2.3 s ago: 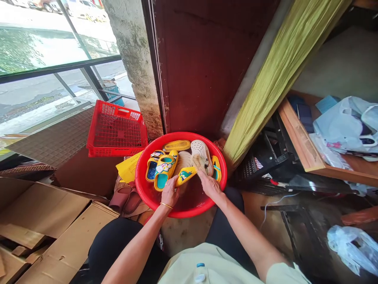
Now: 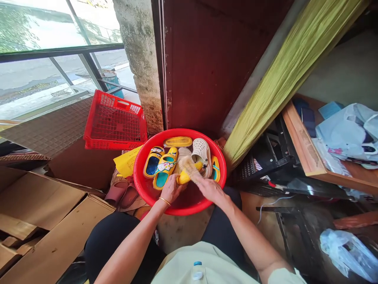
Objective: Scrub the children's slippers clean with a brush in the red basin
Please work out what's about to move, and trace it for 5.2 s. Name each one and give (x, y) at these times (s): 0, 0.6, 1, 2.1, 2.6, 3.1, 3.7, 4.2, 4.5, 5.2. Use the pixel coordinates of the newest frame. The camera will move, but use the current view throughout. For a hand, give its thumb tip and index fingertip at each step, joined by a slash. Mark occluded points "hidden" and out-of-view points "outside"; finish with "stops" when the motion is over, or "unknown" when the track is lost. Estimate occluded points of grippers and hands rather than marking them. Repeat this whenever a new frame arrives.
scrub brush with blue handle: (191, 170) (197, 174) (196, 172) (190, 165) (183, 167) (189, 173) (193, 179) (203, 186) (191, 178) (187, 191)
yellow clog with green cartoon: (187, 174) (187, 175) (185, 179) (179, 173) (180, 178) (179, 180) (176, 186) (186, 175) (176, 173) (174, 171)
left hand: (182, 186)/(181, 177) (191, 184)/(187, 169) (181, 188)/(183, 174) (181, 181)/(175, 168) (183, 183)/(179, 180) (183, 186)/(181, 182) (167, 178)/(164, 176) (166, 172)/(165, 170) (166, 170)/(178, 169) (167, 172)/(173, 171)

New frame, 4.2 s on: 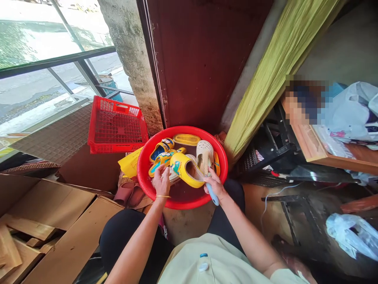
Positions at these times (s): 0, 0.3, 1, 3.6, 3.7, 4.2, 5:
scrub brush with blue handle: (204, 180) (193, 172) (189, 186) (206, 150) stops
yellow clog with green cartoon: (186, 170) (176, 168) (175, 167) (164, 143) (167, 139) (165, 141) (165, 146)
yellow slipper with white-edged sole: (187, 140) (187, 140) (187, 140) (187, 140) (187, 140) (187, 140) (193, 145)
left hand: (168, 169)/(166, 166) (167, 167)/(180, 165) (169, 169)/(175, 167) (165, 150)/(157, 143) (167, 147)/(160, 140) (164, 148)/(156, 139) (188, 150)/(193, 139)
right hand: (203, 178)/(205, 167) (189, 183)/(192, 170) (183, 178)/(178, 173) (206, 153)/(205, 148) stops

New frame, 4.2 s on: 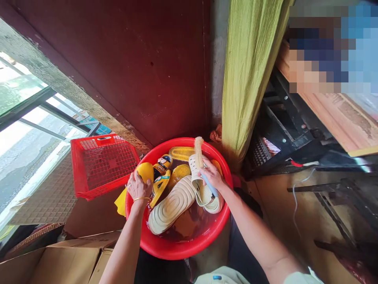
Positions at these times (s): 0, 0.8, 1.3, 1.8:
yellow clog with green cartoon: (145, 174) (145, 181) stops
yellow slipper with white-edged sole: (182, 153) (188, 155) (184, 154) (168, 164)
left hand: (150, 178)/(138, 170) (183, 163)/(185, 148) (179, 160)/(178, 149) (174, 173)/(171, 168)

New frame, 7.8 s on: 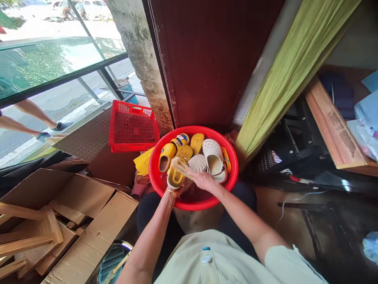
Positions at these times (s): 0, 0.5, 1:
scrub brush with blue handle: (184, 170) (194, 162) (209, 152)
yellow slipper with white-edged sole: (176, 174) (177, 169) (178, 163)
right hand: (194, 180)/(188, 172) (201, 170)/(196, 163) (213, 166)/(210, 156)

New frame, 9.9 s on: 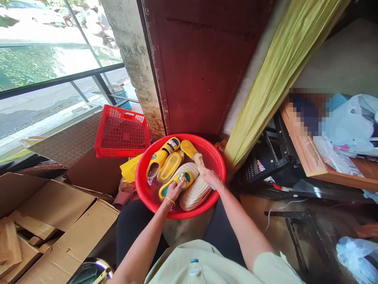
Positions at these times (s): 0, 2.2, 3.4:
scrub brush with blue handle: (201, 165) (195, 166) (172, 177)
yellow and teal cartoon slipper: hidden (172, 176) (177, 167)
right hand: (203, 175)/(200, 167) (198, 179)/(195, 170) (184, 191)/(179, 180)

